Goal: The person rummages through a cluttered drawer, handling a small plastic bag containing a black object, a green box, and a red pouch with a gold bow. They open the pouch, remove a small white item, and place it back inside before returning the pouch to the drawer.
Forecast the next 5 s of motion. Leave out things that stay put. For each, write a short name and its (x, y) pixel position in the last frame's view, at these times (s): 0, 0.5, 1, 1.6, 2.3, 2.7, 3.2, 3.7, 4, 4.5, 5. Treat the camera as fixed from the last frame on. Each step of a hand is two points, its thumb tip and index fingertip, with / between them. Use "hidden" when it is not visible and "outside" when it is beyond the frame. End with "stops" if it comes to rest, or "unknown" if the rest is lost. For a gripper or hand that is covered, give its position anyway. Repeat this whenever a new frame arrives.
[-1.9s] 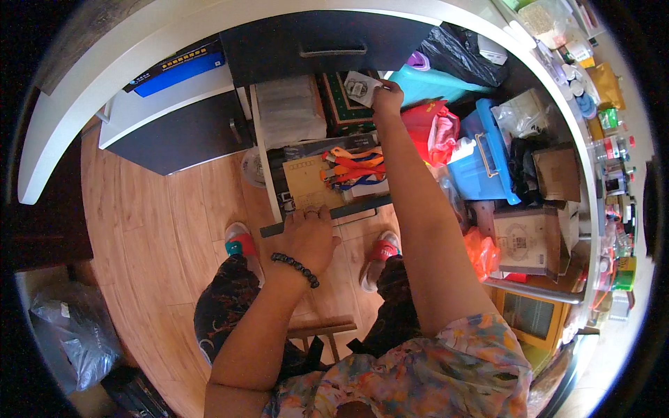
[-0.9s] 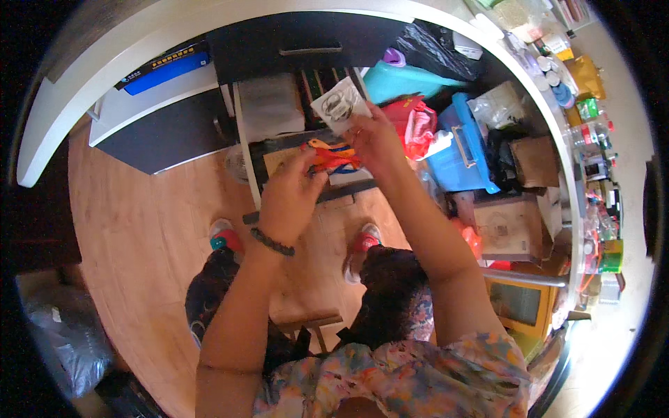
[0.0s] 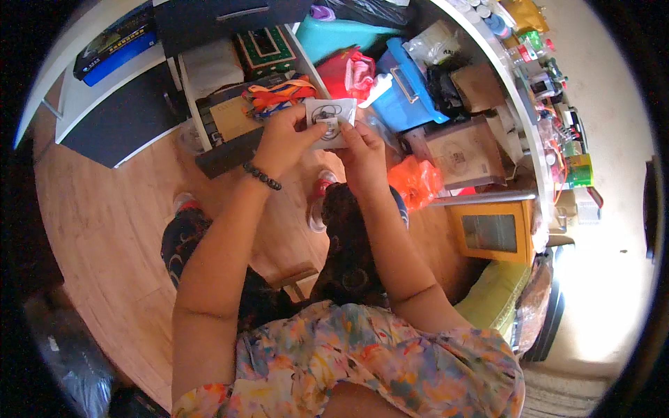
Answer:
small plastic bag with black cord: (329, 121) (343, 125) (336, 131) (331, 132) (332, 124) (324, 128) (325, 138) (327, 142) (331, 140) (324, 150) (322, 155)
left hand: (324, 128)/(325, 114) (334, 133)/(333, 132) (330, 135)/(330, 130) (316, 132)/(319, 138) (319, 134)/(318, 118) (316, 133)/(317, 122) (316, 136)/(316, 130) (322, 138)/(327, 131) (322, 138)/(327, 130) (330, 148)/(332, 142) (329, 149)/(325, 148)
right hand: (338, 127)/(333, 123) (345, 136)/(342, 128) (331, 141)/(333, 128) unknown

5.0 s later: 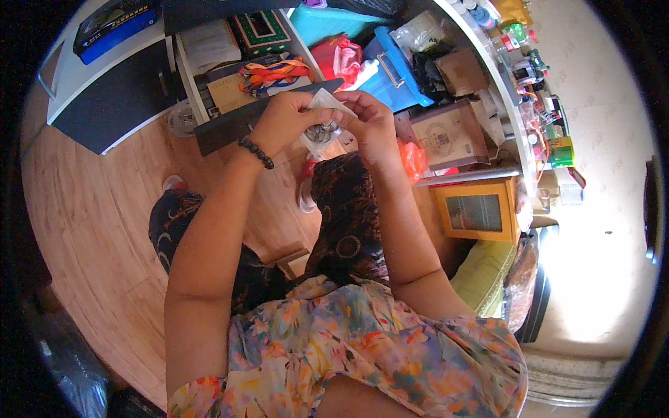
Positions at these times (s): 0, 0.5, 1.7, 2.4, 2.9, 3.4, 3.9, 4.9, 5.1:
small plastic bag with black cord: (324, 121) (324, 113) (332, 112) (334, 112) (340, 112) (337, 111) (339, 109) (338, 92) (339, 93)
left hand: (331, 115)/(326, 116) (327, 112)/(329, 105) (325, 129)/(335, 103) (324, 128)/(335, 104) (326, 128)/(338, 102) (323, 128)/(335, 105) (321, 113)/(329, 104) (291, 70)/(308, 68) (292, 71)/(310, 69)
right hand: (334, 113)/(336, 97) (337, 108)/(345, 92) (345, 103)/(347, 92) (343, 105)/(346, 91) (350, 102)/(352, 91) (356, 95)/(350, 89) (357, 95)/(355, 84) (367, 88)/(360, 86) (368, 87)/(361, 86)

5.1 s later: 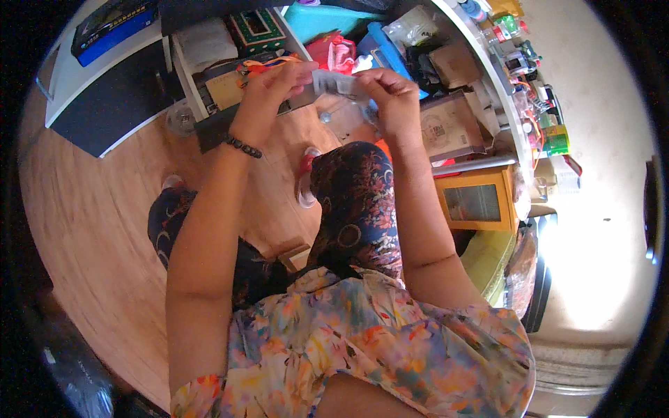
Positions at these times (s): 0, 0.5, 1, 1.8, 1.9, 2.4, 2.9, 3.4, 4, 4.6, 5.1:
small plastic bag with black cord: (338, 85) (324, 93) (322, 97) (326, 91) (331, 89) (329, 90) (309, 75) stops
left hand: (293, 64)/(309, 63) (315, 88)/(318, 84) (319, 94)/(323, 87) (316, 99)/(322, 83) (317, 101)/(323, 84) (316, 100)/(321, 88) (306, 86)/(309, 75) (301, 79)/(307, 74) (296, 77)/(305, 75) stops
right hand: (366, 79)/(359, 78) (342, 84)/(341, 76) (338, 86)/(333, 80) (340, 87)/(342, 78) (344, 83)/(347, 77) (342, 76)/(340, 71) (327, 97)/(327, 90) (320, 98)/(321, 90) (326, 91)/(323, 90) stops

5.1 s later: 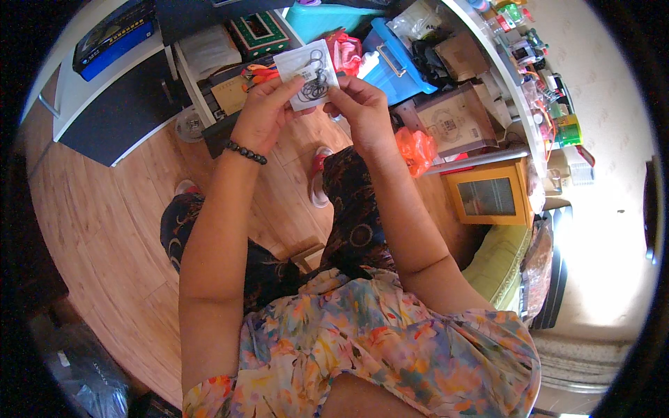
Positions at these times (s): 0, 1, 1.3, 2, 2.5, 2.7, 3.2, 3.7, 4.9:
small plastic bag with black cord: (307, 75) (307, 69) (306, 70) (306, 72) (312, 81) (294, 79) (286, 48) (269, 27) hidden
left hand: (297, 80)/(307, 74) (309, 92)/(310, 78) (308, 91)/(309, 77) (305, 83)/(307, 72) (296, 93)/(296, 87) (286, 92)/(282, 90) (265, 79)/(259, 75) (293, 126)/(288, 117) (301, 148)/(299, 127)
right hand: (331, 88)/(326, 89) (327, 96)/(327, 91) (324, 95)/(323, 91) (325, 94)/(324, 89) (307, 99)/(307, 93) (299, 91)/(296, 86) (290, 50)/(287, 48) (275, 26)/(278, 17) (257, 36)/(255, 35)

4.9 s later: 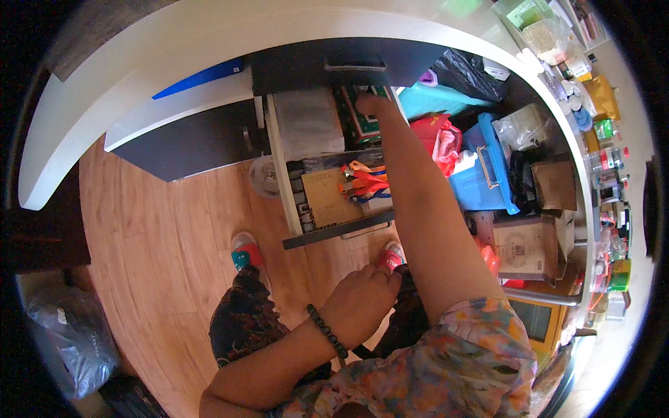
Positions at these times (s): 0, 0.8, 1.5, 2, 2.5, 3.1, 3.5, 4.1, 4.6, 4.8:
green box with gold trim: (356, 117) (356, 117) (356, 117) (356, 117) (356, 117) (356, 117) (356, 117) (372, 111) stops
red-framed eyeglasses: hidden hidden (402, 91) (415, 80) (403, 72) (396, 96) hidden hidden hidden hidden
left hand: (386, 303)/(392, 279) (383, 289)/(391, 274) (384, 283)/(391, 273) (387, 283)/(394, 271) (386, 284)/(395, 272) (386, 279)/(392, 269) (363, 194)/(360, 181) (354, 118)/(348, 124) (349, 117)/(346, 114) (351, 121)/(349, 115)
right hand: (362, 106)/(360, 102) (372, 105)/(372, 98) (411, 85)/(410, 82) (429, 73)/(426, 72) (418, 62)/(414, 63) (392, 100)/(391, 91) (387, 135)/(385, 130) (396, 113)/(395, 117) stops

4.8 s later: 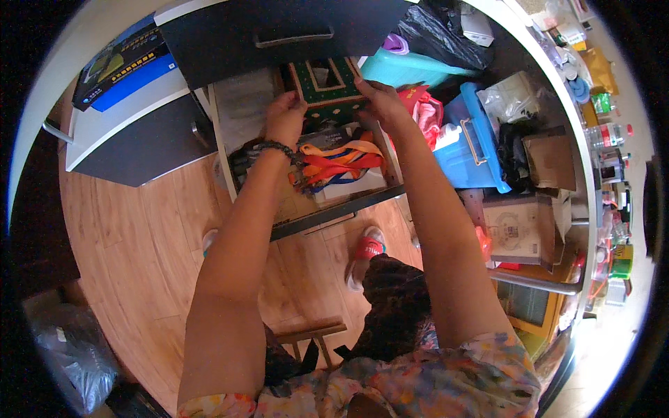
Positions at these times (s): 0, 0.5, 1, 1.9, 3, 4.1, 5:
green box with gold trim: (327, 88) (334, 87) (331, 87) (314, 89) (331, 86) (341, 84) (337, 83)
left hand: (305, 100)/(304, 94) (317, 104)/(314, 99) (307, 102)/(306, 94) (279, 96)/(290, 85) (316, 114)/(315, 95) (311, 130)/(314, 119) (297, 127)/(306, 124)
right hand: (359, 86)/(356, 85) (363, 83)/(359, 81) (357, 82)/(354, 79) (353, 115)/(348, 87) (356, 95)/(359, 94) (343, 106)/(365, 82) (344, 102)/(356, 83)

